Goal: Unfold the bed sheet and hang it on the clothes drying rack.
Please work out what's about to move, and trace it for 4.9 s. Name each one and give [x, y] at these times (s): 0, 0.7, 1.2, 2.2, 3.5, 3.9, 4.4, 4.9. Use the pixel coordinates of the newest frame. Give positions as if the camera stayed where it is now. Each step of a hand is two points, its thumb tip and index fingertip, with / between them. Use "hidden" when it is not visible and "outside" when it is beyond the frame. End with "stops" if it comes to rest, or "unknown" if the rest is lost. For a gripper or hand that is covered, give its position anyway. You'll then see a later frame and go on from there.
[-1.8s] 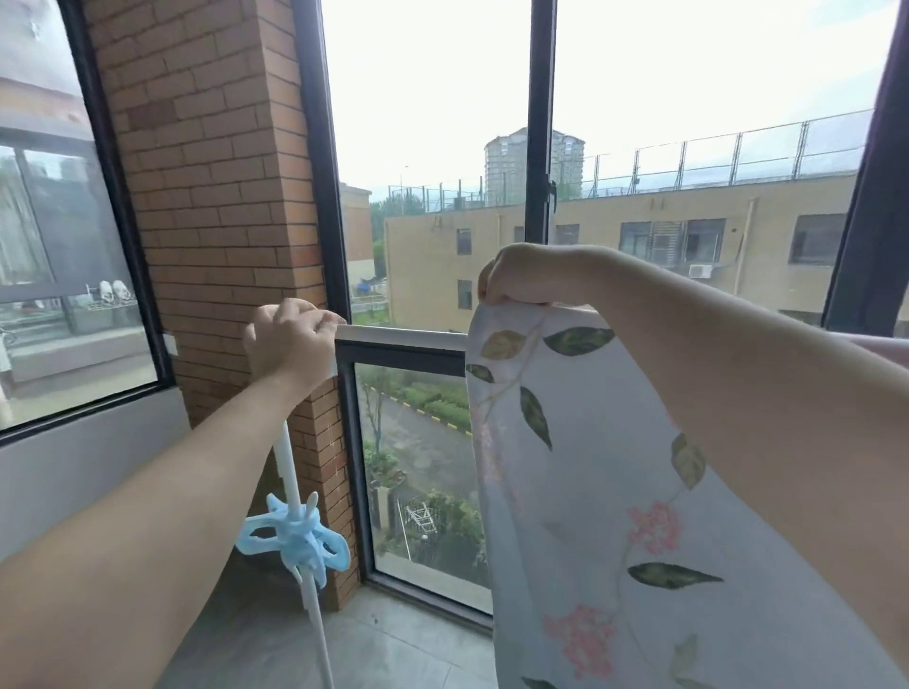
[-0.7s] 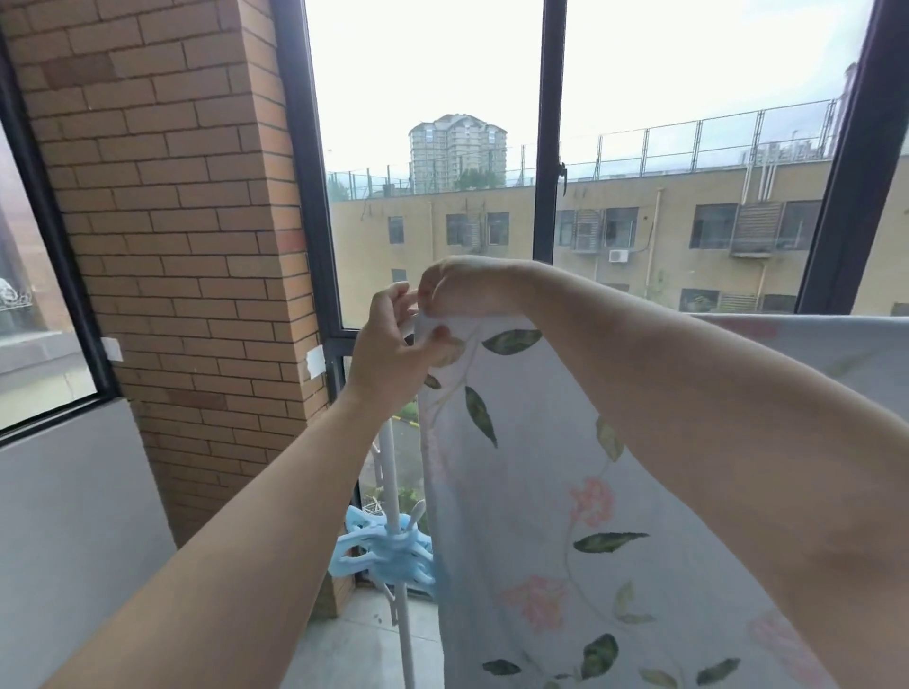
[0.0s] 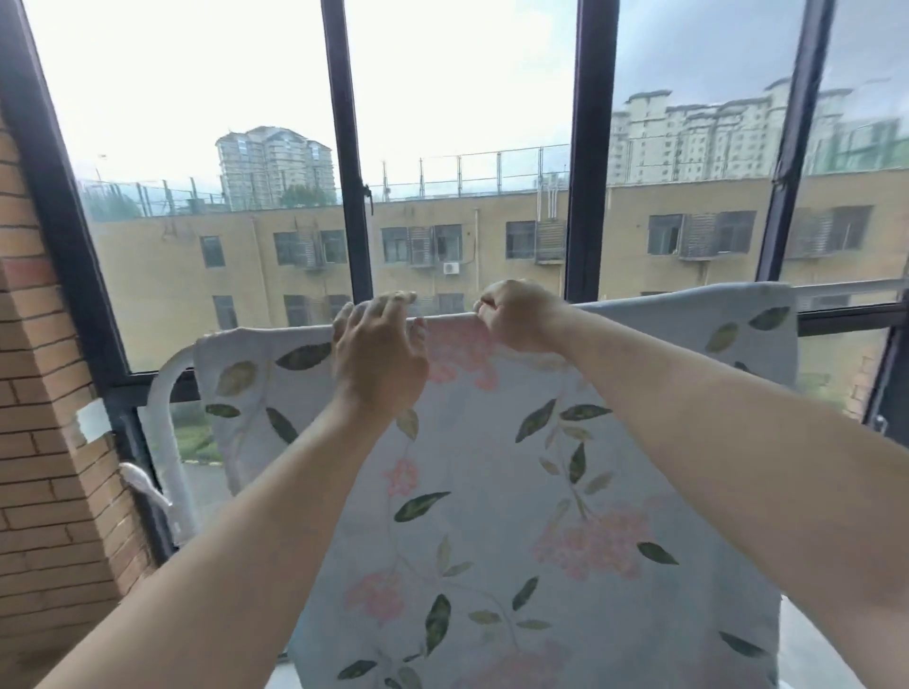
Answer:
floral bed sheet: [518, 490] [670, 457] [678, 452] [642, 444] [657, 446] [646, 444] [687, 455] [669, 449]
left hand: [415, 318]/[408, 292] [718, 290]/[691, 303] [695, 283]/[687, 297] [657, 259]/[644, 278] [744, 290]/[706, 307] [606, 289]/[611, 273] [761, 289]/[738, 305] [629, 297]/[635, 299]
right hand: [484, 305]/[483, 321] [807, 286]/[803, 303] [801, 318]/[808, 325] [843, 275]/[814, 286] [783, 293]/[756, 305] [859, 251]/[789, 276] [873, 267]/[794, 291] [893, 250]/[800, 284]

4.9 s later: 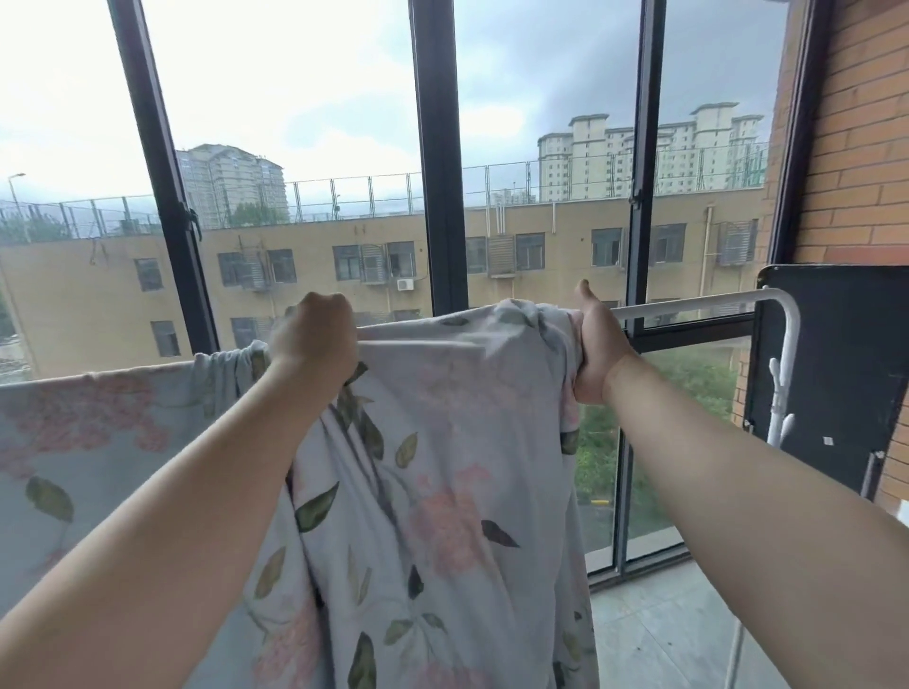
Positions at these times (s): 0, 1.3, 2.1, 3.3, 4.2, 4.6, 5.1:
floral bed sheet: [355, 511] [356, 497] [370, 493] [386, 500] [433, 490] [443, 481] [466, 452]
left hand: [322, 338]/[333, 340] [353, 322]/[353, 319] [394, 324]/[407, 328] [444, 321]/[432, 341] [515, 309]/[523, 319] [529, 319]/[528, 320] [532, 315]/[532, 328]
right hand: [584, 280]/[518, 315] [563, 292]/[534, 320] [558, 320]/[548, 316] [585, 341]/[578, 334] [546, 320]/[528, 342] [567, 339]/[550, 344] [557, 317]/[553, 322]

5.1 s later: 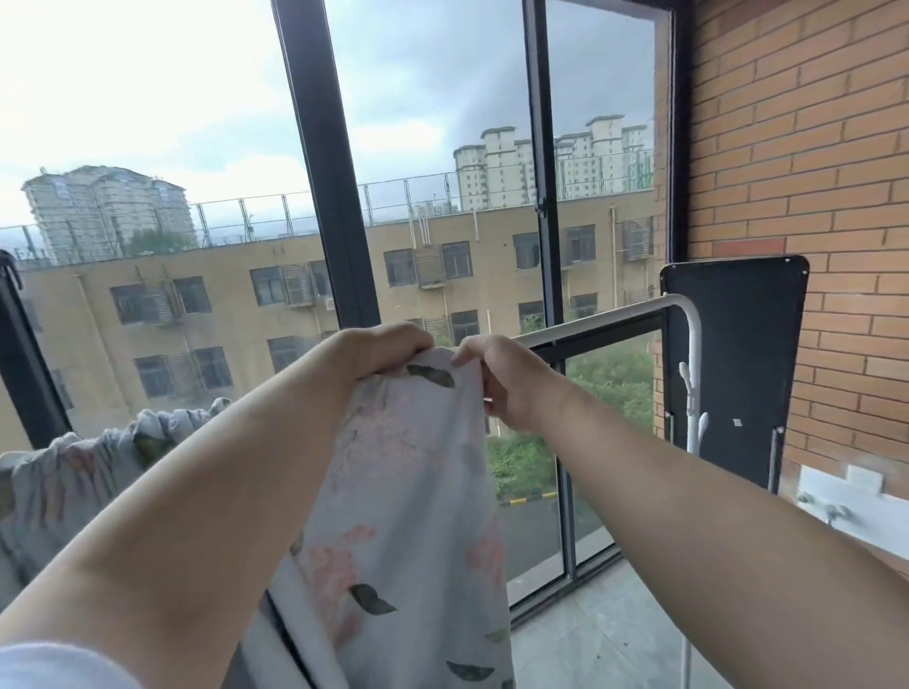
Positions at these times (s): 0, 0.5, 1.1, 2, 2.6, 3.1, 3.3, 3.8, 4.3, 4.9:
floral bed sheet: [355, 547] [360, 544] [383, 531] [484, 485] [491, 484] [482, 485] [488, 480] [486, 481] [504, 472] [518, 454]
left hand: [427, 356]/[426, 374] [430, 336]/[426, 344] [500, 336]/[478, 351] [569, 313]/[569, 313] [563, 321]/[572, 321] [556, 316]/[541, 326] [539, 316]/[525, 324] [526, 335]/[541, 329] [540, 354]/[559, 363] [575, 304]/[594, 308]
right hand: [451, 360]/[447, 366] [484, 351]/[477, 364] [536, 369]/[527, 383] [623, 329]/[615, 344] [609, 330]/[611, 342] [583, 329]/[583, 342] [583, 326]/[583, 338] [575, 341]/[574, 344] [577, 340]/[575, 342] [623, 310]/[624, 316]

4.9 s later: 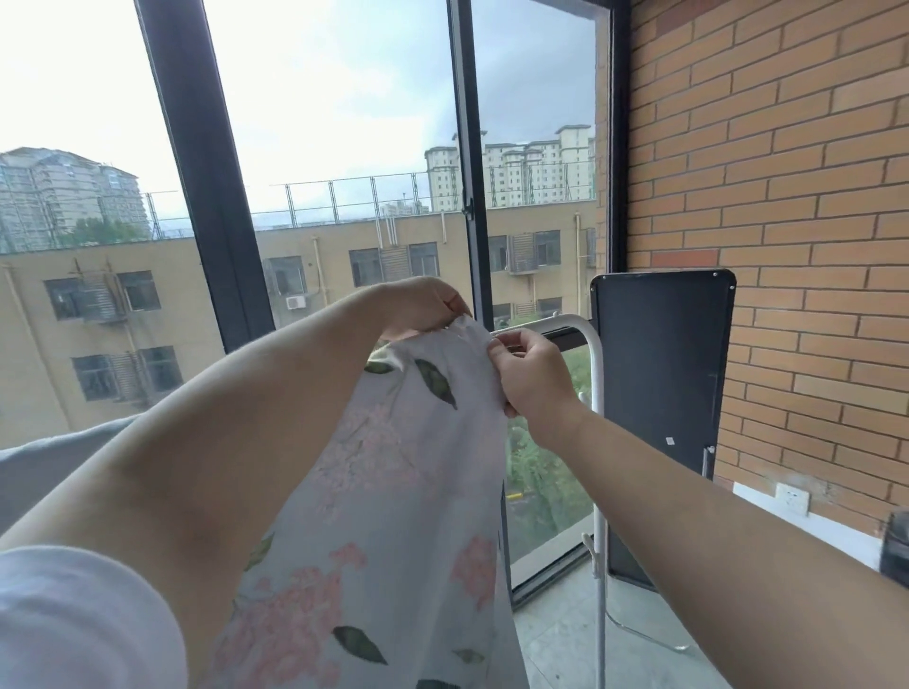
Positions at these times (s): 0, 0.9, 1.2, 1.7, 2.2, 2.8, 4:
floral bed sheet: [348, 526] [483, 472] [474, 477] [488, 501] [476, 578] [296, 685] [326, 644]
left hand: [447, 325]/[466, 332] [565, 305]/[567, 312] [570, 287]/[541, 313] [580, 308]/[545, 327] [459, 324]/[424, 352] [119, 433]/[93, 448] [247, 382]/[227, 417]
right hand: [491, 337]/[490, 346] [606, 331]/[605, 343] [593, 344]/[590, 355] [614, 319]/[607, 331] [581, 337]/[585, 330] [326, 376]/[333, 386] [435, 335]/[434, 355]

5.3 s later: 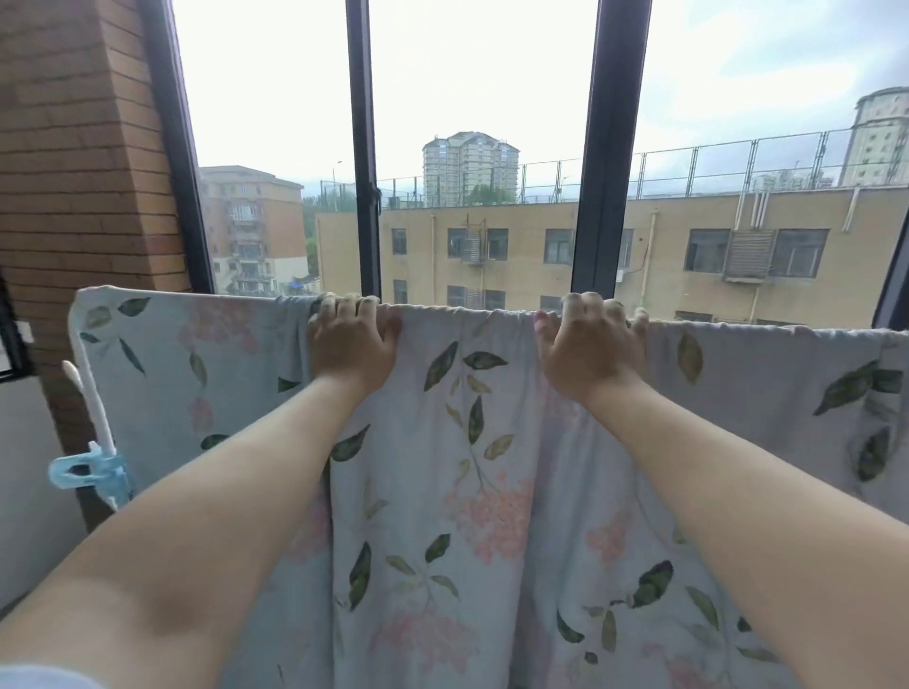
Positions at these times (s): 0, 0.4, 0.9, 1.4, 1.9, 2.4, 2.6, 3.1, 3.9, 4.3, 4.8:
floral bed sheet: [476, 497] [431, 491] [430, 476] [439, 493] [436, 492] [435, 476] [434, 483] [437, 501] [468, 514] [476, 509] [470, 515]
left hand: [392, 319]/[371, 310] [389, 308]/[389, 290] [226, 295]/[227, 297] [327, 412]/[296, 414] [342, 463]/[295, 450] [312, 482]/[303, 498] [313, 510]/[303, 520] [293, 611]/[284, 613] [351, 687]/[332, 685] [308, 679]/[308, 666] [330, 628]/[331, 598]
right hand: [548, 316]/[568, 317] [509, 328]/[503, 317] [482, 319]/[498, 325] [510, 409]/[527, 370] [523, 498]/[549, 513] [541, 497]/[551, 496] [547, 518]/[555, 518] [552, 581]/[556, 576] [553, 654]/[567, 668] outside outside/[589, 661]

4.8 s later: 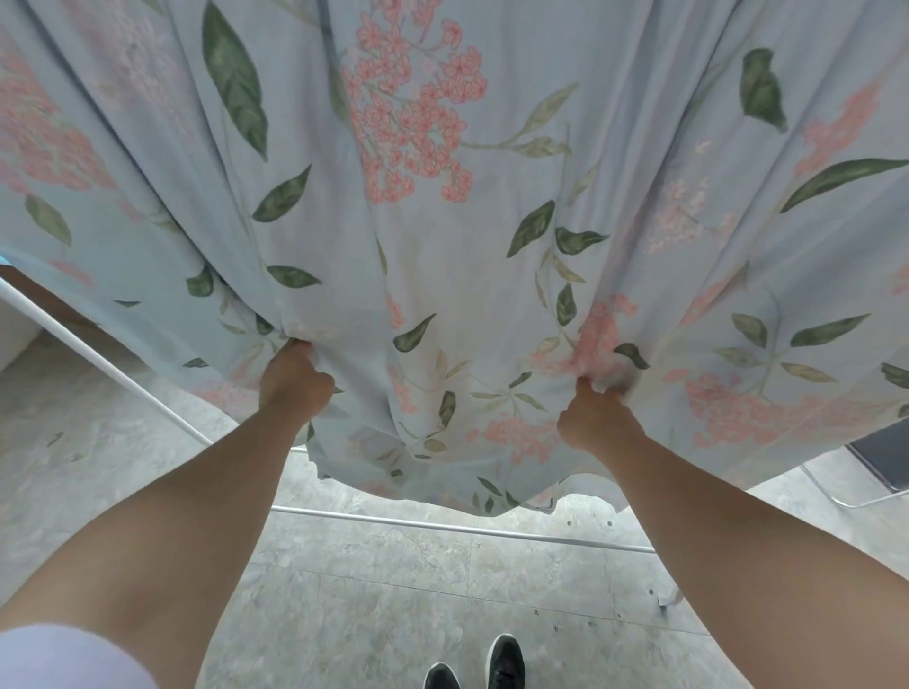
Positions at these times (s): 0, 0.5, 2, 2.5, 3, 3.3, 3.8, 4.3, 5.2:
floral bed sheet: [462, 249] [477, 239] [775, 260] [711, 324] [724, 280] [731, 250] [637, 266] [347, 239] [230, 162]
left hand: [316, 378]/[310, 350] [364, 409]/[362, 403] [804, 363]/[784, 355] [686, 460]/[670, 442] [717, 470]/[692, 456] [680, 474]/[659, 476] [406, 643]/[403, 629] [94, 576]/[112, 546] [74, 298]/[67, 302]
right hand: [573, 414]/[590, 377] [587, 429]/[586, 410] outside outside [892, 470]/[902, 497] [820, 432]/[823, 464] [583, 493]/[611, 522] [263, 476]/[270, 484] [223, 311]/[231, 320]

